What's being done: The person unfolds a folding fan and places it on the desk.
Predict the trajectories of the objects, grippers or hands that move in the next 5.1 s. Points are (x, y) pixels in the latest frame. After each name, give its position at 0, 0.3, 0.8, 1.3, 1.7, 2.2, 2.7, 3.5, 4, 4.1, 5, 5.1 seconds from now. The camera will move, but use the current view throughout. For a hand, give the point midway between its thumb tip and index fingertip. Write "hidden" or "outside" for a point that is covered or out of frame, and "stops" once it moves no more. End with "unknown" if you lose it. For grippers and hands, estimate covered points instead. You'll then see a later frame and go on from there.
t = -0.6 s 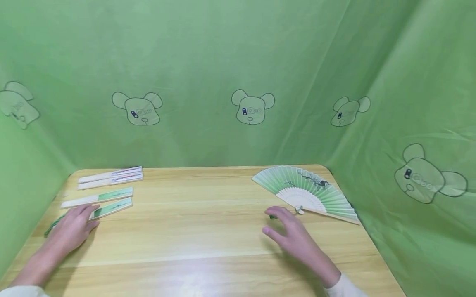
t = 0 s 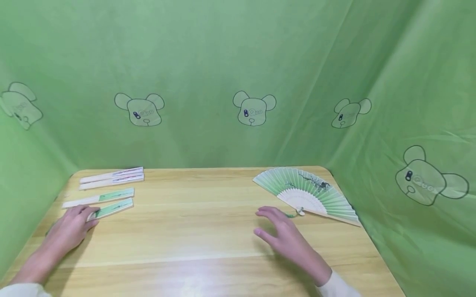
green folding fan with tassel: (97, 214) (97, 214) (99, 215) (100, 218) (101, 219) (107, 222) (113, 223) (129, 225) (139, 229) (143, 229) (156, 233) (157, 232)
left hand: (113, 213) (114, 213) (116, 213) (114, 216) (115, 217) (120, 219) (127, 222) (143, 225) (153, 226) (156, 227) (170, 230) (172, 230)
right hand: (266, 219) (260, 219) (248, 219) (238, 219) (233, 219) (228, 220) (219, 218) (204, 214) (199, 212) (199, 212) (193, 212) (193, 212)

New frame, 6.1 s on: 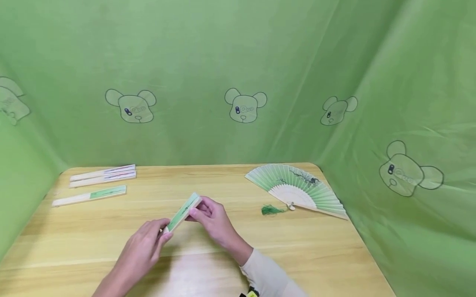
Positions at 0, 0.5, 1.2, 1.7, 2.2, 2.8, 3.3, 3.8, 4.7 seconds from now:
green folding fan with tassel: (170, 228) (184, 228) (200, 237) (202, 243) (202, 242) (203, 241) (204, 239) (204, 237) (209, 234)
left hand: (184, 225) (199, 226) (215, 234) (214, 239) (214, 239) (215, 236) (215, 235) (215, 233) (220, 239)
right hand: (201, 205) (213, 205) (228, 210) (228, 214) (229, 215) (225, 222) (222, 227) (219, 236) (225, 236)

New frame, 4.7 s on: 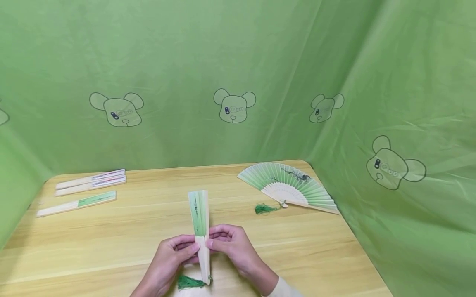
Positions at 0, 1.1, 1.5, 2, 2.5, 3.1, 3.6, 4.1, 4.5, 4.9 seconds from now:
green folding fan with tassel: (202, 236) (200, 225) (200, 218) (200, 213) (199, 208) (199, 205) (198, 200) (197, 196) stops
left hand: (214, 240) (206, 234) (201, 231) (197, 229) (193, 226) (191, 226) (188, 224) (186, 223) (184, 221) (183, 220)
right hand: (219, 237) (223, 232) (225, 228) (229, 224) (232, 221) (234, 218) (236, 216) stops

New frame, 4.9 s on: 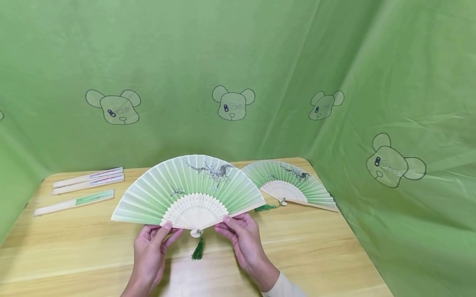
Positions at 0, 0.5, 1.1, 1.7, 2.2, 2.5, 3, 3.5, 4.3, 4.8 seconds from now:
left hand: (182, 218) (181, 218) (179, 218) (167, 212) (163, 212) (159, 211) (159, 209) (156, 206) (153, 202) (155, 201)
right hand: (238, 214) (238, 214) (240, 212) (250, 205) (252, 205) (254, 203) (258, 202) (260, 201) stops

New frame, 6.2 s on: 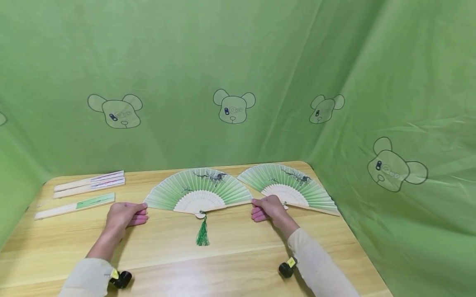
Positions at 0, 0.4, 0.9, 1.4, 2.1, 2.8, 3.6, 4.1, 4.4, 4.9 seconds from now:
left hand: (159, 205) (160, 206) (157, 207) (158, 208) (147, 211) (133, 210) (123, 204) (115, 205) (109, 204) (100, 205)
right hand: (264, 203) (264, 202) (265, 202) (263, 204) (258, 204) (252, 203) (245, 200) (241, 200) (238, 202) (232, 203)

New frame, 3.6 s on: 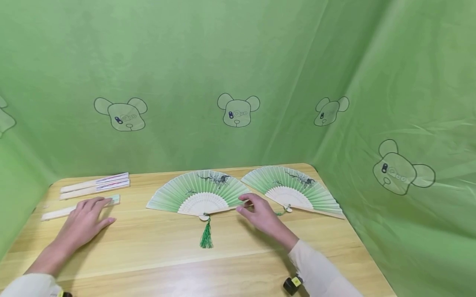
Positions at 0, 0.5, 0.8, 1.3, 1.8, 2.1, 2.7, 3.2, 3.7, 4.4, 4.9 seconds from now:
green folding fan without tassel: (80, 208) (80, 208) (80, 208) (81, 209) (81, 215) (83, 218) (88, 222) (91, 224) (93, 227) (98, 228) (104, 227)
left hand: (128, 206) (120, 206) (114, 206) (106, 206) (105, 210) (106, 213) (107, 218) (112, 219) (114, 222) (118, 223) (123, 221)
right hand: (249, 202) (245, 203) (242, 205) (236, 205) (228, 205) (225, 204) (220, 205) (215, 205) (209, 205) (198, 207) (193, 209)

